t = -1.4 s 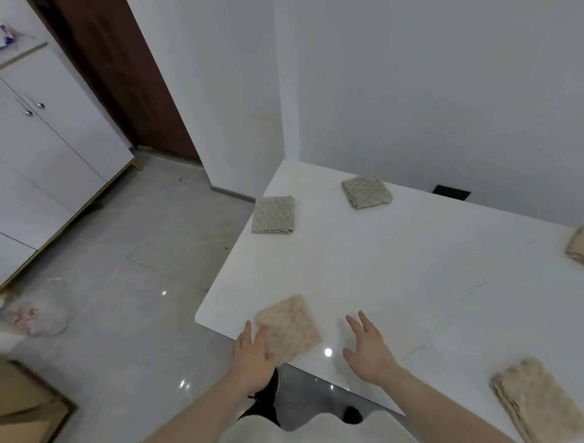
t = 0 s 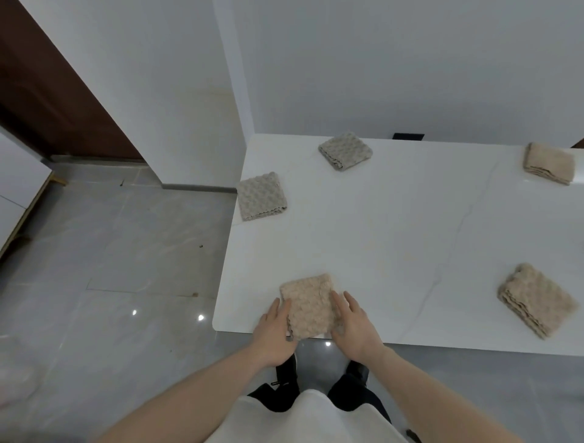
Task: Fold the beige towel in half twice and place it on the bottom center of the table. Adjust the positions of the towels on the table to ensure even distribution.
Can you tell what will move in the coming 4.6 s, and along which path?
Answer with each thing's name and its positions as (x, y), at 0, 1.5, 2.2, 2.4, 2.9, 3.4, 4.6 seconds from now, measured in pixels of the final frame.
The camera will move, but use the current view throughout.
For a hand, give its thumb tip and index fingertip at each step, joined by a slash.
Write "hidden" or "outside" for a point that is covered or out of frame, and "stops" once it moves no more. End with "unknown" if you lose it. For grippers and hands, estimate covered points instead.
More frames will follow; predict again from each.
left hand: (299, 338)/(288, 297) (296, 319)/(306, 289) (289, 316)/(295, 286) (287, 309)/(295, 290) (291, 306)/(297, 281) (289, 333)/(299, 297) (201, 275)/(211, 249)
right hand: (336, 328)/(334, 291) (332, 347)/(328, 310) (325, 313)/(326, 282) (332, 326)/(326, 295) (328, 316)/(327, 281) (326, 324)/(323, 290) (265, 279)/(271, 253)

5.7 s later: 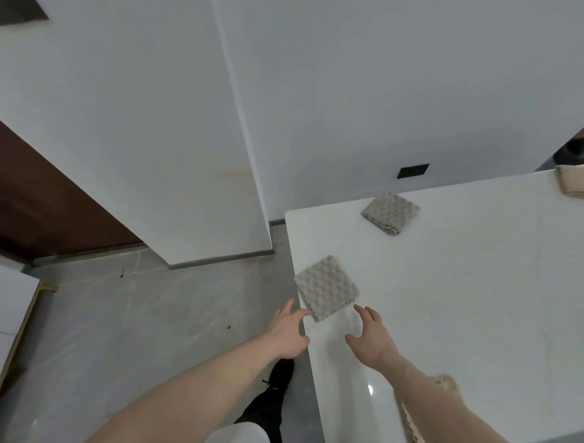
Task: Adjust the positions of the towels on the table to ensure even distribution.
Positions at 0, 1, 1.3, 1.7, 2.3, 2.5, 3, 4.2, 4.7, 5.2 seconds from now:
left hand: (305, 337)/(309, 308) (302, 304)/(304, 279) (306, 296)/(312, 266) (305, 297)/(321, 267) (314, 296)/(316, 266) (301, 291)/(308, 271) (302, 290)/(311, 268) (308, 296)/(316, 268) (302, 311)/(316, 282) (312, 318)/(320, 296)
right hand: (350, 336)/(356, 305) (334, 307)/(337, 278) (326, 312)/(330, 286) (329, 317)/(338, 285) (323, 295)/(329, 267) (331, 290)/(335, 271) (335, 296)/(325, 272) (340, 307)/(331, 277) (337, 325)/(335, 290) (345, 335)/(343, 307)

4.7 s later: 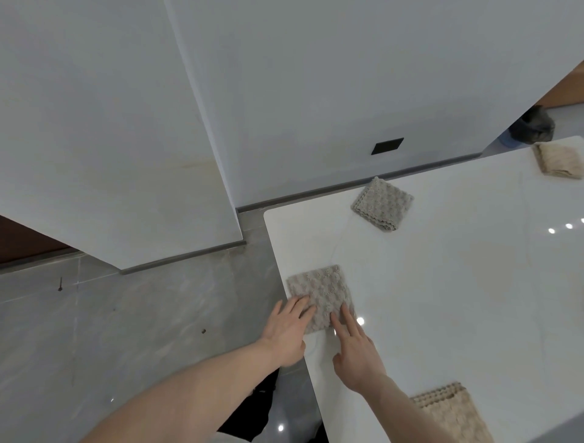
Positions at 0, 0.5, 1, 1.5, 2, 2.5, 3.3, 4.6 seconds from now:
left hand: (301, 337)/(313, 300) (317, 352)/(322, 320) outside/(366, 414) outside/(352, 422) outside/(408, 409) outside/(491, 409) outside outside
right hand: (344, 351)/(336, 308) (357, 366)/(351, 331) outside/(442, 432) outside/(439, 426) outside/(461, 421) (551, 423)/(522, 382) outside outside

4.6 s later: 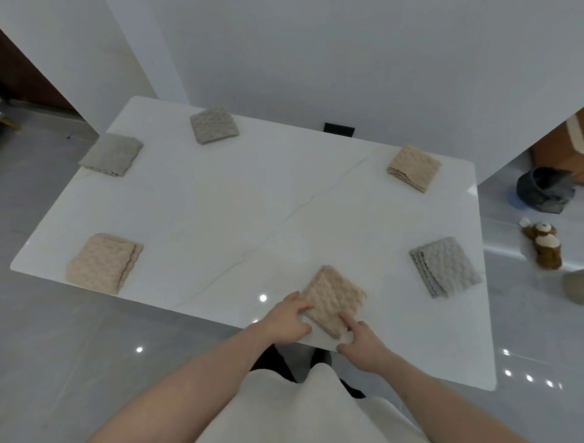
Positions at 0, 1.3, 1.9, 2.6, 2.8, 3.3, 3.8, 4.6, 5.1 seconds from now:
folded beige towel: (333, 300) (334, 313) (329, 315) (333, 317) (331, 317) (329, 316) stops
left hand: (308, 326)/(312, 301) (314, 343)/(321, 312) (316, 352)/(314, 317) (315, 322)/(320, 293) (310, 327)/(319, 291) (303, 325)/(320, 290) (304, 321)/(319, 290) (367, 334)/(366, 309) (453, 354)/(445, 321)
right hand: (340, 346)/(341, 312) (360, 340)/(349, 300) (358, 331)/(340, 297) (353, 346)/(348, 309) (345, 340)/(346, 299) (338, 340)/(348, 298) (336, 338)/(344, 299) (424, 331)/(419, 308) (492, 323)/(483, 300)

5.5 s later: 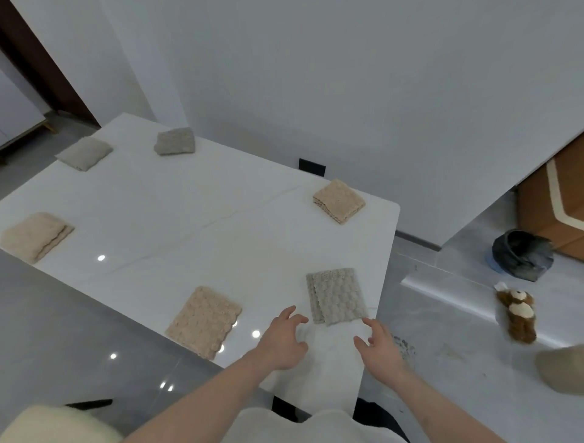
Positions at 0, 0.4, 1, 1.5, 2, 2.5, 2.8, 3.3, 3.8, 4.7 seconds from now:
folded gray towel: (336, 296) (336, 296) (338, 295) (340, 294) (344, 294) (350, 301) (354, 301) (348, 302) stops
left hand: (302, 342)/(307, 317) (325, 333)/(326, 310) (354, 332)/(335, 313) (349, 316)/(333, 300) (343, 305)/(335, 281) (349, 318)/(340, 294) (350, 316)/(337, 293) (341, 320)/(337, 311) (343, 318)/(337, 301) (357, 346)/(353, 319)
right hand: (356, 336)/(363, 318) (361, 321)/(365, 303) (371, 311)/(360, 292) (374, 297)/(360, 276) (375, 310)/(362, 285) (394, 318)/(372, 291) (391, 328)/(370, 299) (390, 310)/(368, 293) (390, 313)/(366, 289) (386, 323)/(361, 292)

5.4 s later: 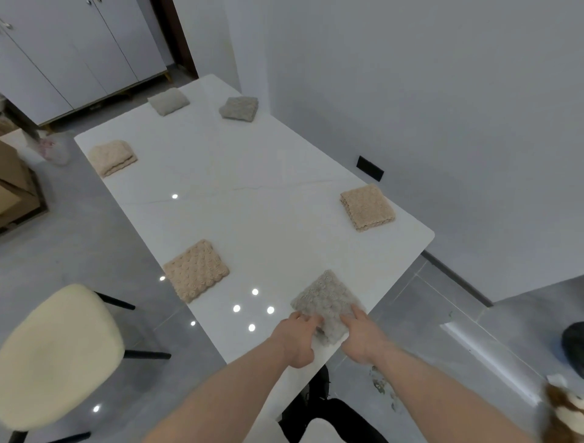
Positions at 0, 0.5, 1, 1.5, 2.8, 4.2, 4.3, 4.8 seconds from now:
folded beige towel: (367, 207) (367, 207) (367, 207) (367, 207) (365, 207) (326, 174) stops
left hand: (303, 349)/(317, 319) (341, 309)/(348, 282) (400, 253)/(391, 227) (380, 237)/(371, 219) (357, 217)/(350, 208) (346, 185)/(333, 182) (340, 186)/(329, 181) (339, 176)/(315, 174)
right hand: (345, 337)/(342, 309) (389, 305)/(384, 273) (461, 253)/(449, 227) (436, 229)/(423, 208) (384, 212)/(379, 209) (357, 167)/(343, 166) (357, 166)/(342, 165) (346, 171)/(334, 161)

